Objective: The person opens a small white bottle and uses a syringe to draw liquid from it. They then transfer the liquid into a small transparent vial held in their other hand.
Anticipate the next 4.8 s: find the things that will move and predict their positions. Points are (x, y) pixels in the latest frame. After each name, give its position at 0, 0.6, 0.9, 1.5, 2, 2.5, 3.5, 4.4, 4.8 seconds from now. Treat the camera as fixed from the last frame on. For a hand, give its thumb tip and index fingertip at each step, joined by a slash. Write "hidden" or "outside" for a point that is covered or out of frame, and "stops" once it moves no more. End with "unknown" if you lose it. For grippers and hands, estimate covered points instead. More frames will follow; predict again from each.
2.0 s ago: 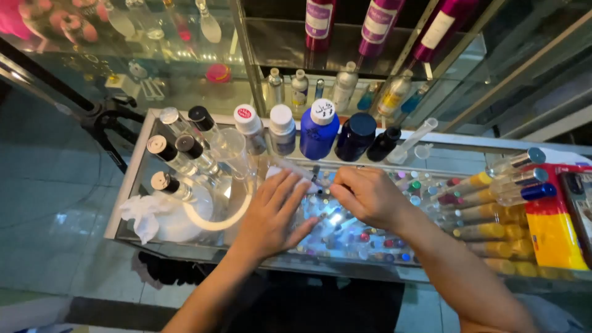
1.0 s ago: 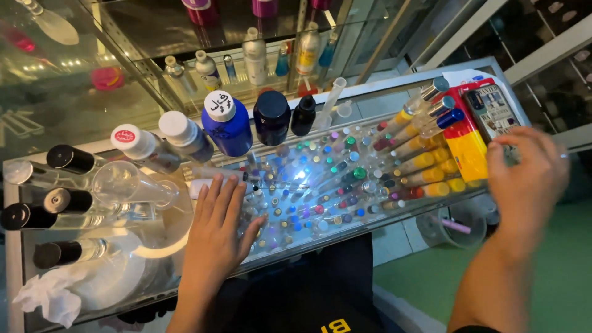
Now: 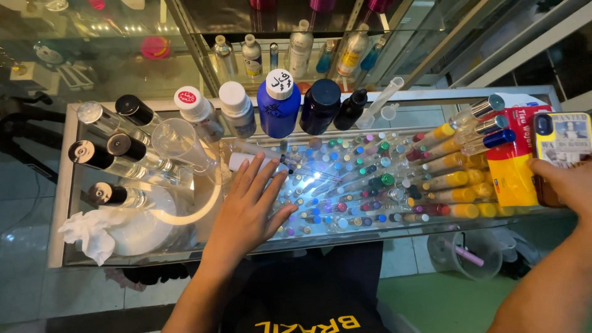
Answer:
phone in wanted-poster case: (564, 155) (441, 221) (340, 217) (294, 213) (293, 199) (290, 194) (300, 190) (296, 192) (302, 197)
left hand: (297, 207)/(285, 175) (309, 247)/(311, 227) (340, 273)/(304, 201) (304, 254)/(280, 185) (293, 240)/(288, 186) (280, 238)/(292, 198) (292, 233)/(299, 191) (291, 238)/(290, 191) (297, 243)/(294, 189)
right hand: (527, 159)/(560, 150) (443, 224)/(460, 195) (344, 232)/(356, 189) (370, 214)/(337, 178) (354, 204)/(343, 175) (313, 224)/(315, 190) (300, 231)/(294, 200) (315, 228)/(308, 198) (321, 223)/(316, 190)

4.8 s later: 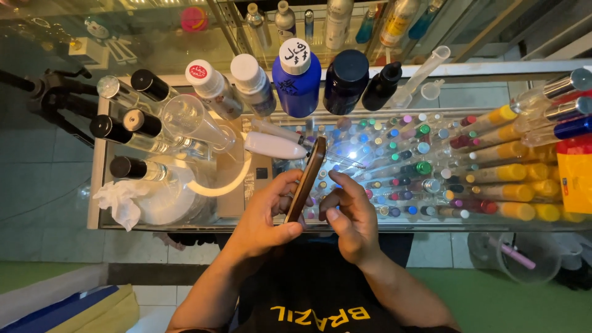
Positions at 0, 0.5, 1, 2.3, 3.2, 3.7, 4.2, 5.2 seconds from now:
phone in wanted-poster case: (306, 182) (302, 182) (340, 204) outside outside outside outside outside
left hand: (302, 230)/(307, 171) (305, 233)/(304, 170) (341, 235)/(337, 190) (282, 228)/(274, 197) (283, 232)/(279, 202) (284, 231)/(282, 203) (281, 229)/(280, 202) (282, 224)/(281, 199)
right hand: (333, 210)/(332, 173) (336, 209)/(338, 168) (330, 215)/(358, 155) outside outside outside outside outside

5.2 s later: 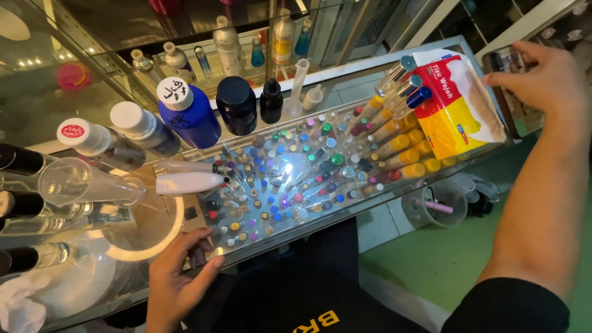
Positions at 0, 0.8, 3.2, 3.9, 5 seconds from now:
phone in wanted-poster case: (513, 92) (467, 101) (396, 123) stops
left hand: (220, 257)/(212, 233) (222, 258)/(214, 232) (220, 261)/(209, 236) (191, 227)/(169, 210) (242, 253)/(220, 214)
right hand: (484, 79)/(517, 46) (439, 89)/(466, 57) unknown

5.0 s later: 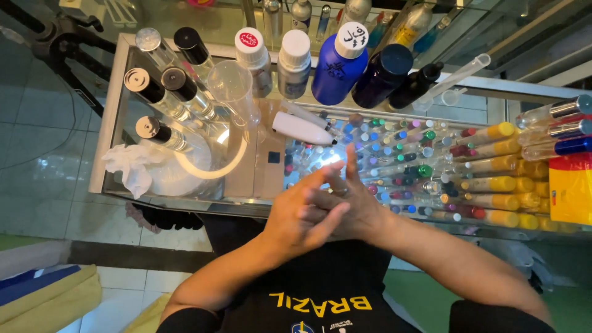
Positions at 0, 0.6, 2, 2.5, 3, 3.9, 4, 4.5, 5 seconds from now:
white tapered device with black tip: (302, 130) (302, 130) (298, 130) (309, 132) (380, 167) (401, 146) (413, 140) (408, 141) (405, 139)
clear plastic syringe: (307, 116) (307, 116) (297, 113) (307, 113) (384, 148) (373, 168) (373, 168) (373, 164) (374, 159)
left hand: (343, 213)/(343, 170) (385, 303)/(405, 219) (297, 161)/(284, 153) (297, 161)/(286, 153) (298, 164)/(287, 154) (298, 162)/(287, 153) (302, 167)/(294, 154) (360, 167)/(372, 159) (362, 157)/(377, 152)
right hand: (308, 220)/(292, 216) (418, 248)/(421, 156) (303, 149)/(297, 125) (317, 147)/(312, 130) (384, 181)/(384, 168) (400, 165)/(408, 149) (413, 159)/(420, 143) (410, 157)/(415, 137) (403, 167)/(410, 157)

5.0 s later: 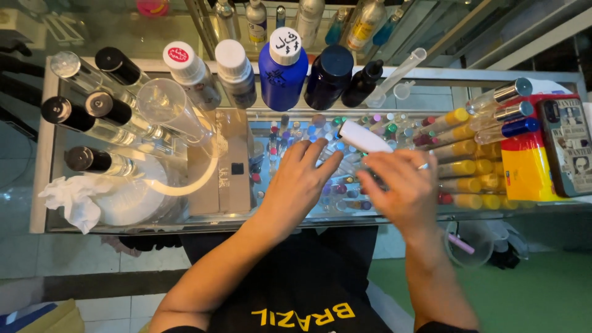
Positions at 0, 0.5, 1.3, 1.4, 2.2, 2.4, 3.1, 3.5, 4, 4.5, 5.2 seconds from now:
clear plastic syringe: (333, 163) (343, 161) hidden hidden hidden hidden hidden hidden hidden hidden (350, 156)
small bottle with white cap and red sticker: (191, 76) (191, 76) (191, 76) (191, 76) (190, 76) (198, 96) (254, 121) (282, 123) (291, 121) (297, 117) (297, 117)
left hand: (321, 162)/(335, 156) (319, 164)/(328, 152) (237, 169)/(201, 140) (237, 169)/(201, 139) (222, 167)/(196, 143) (206, 180)/(196, 145) (200, 183)/(199, 147) (202, 182)/(201, 146) (202, 182)/(199, 149) (200, 181)/(197, 172) (201, 179)/(198, 175)
right hand: (363, 168)/(366, 158) (359, 169)/(362, 162) (320, 157)/(324, 152) (286, 147)/(290, 138) (185, 76)/(179, 47) (189, 92)/(194, 74) (253, 112)/(254, 102) (286, 114)/(279, 93) (297, 114)/(291, 95) (307, 131)/(316, 95) (355, 163)/(363, 157)

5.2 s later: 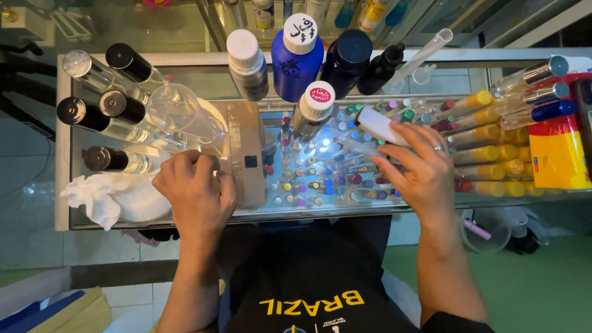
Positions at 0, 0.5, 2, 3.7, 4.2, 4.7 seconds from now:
narrow clear measuring cylinder: (418, 60) (418, 60) (417, 63) (331, 183) stops
left hand: (217, 175)/(214, 171) (221, 168)/(216, 167) (227, 167)/(219, 165) unknown
right hand: (372, 154)/(381, 148) (379, 158)/(390, 151) (433, 58)/(447, 19) (320, 188)/(321, 177) (342, 179)/(342, 168) (384, 152)/(388, 146)

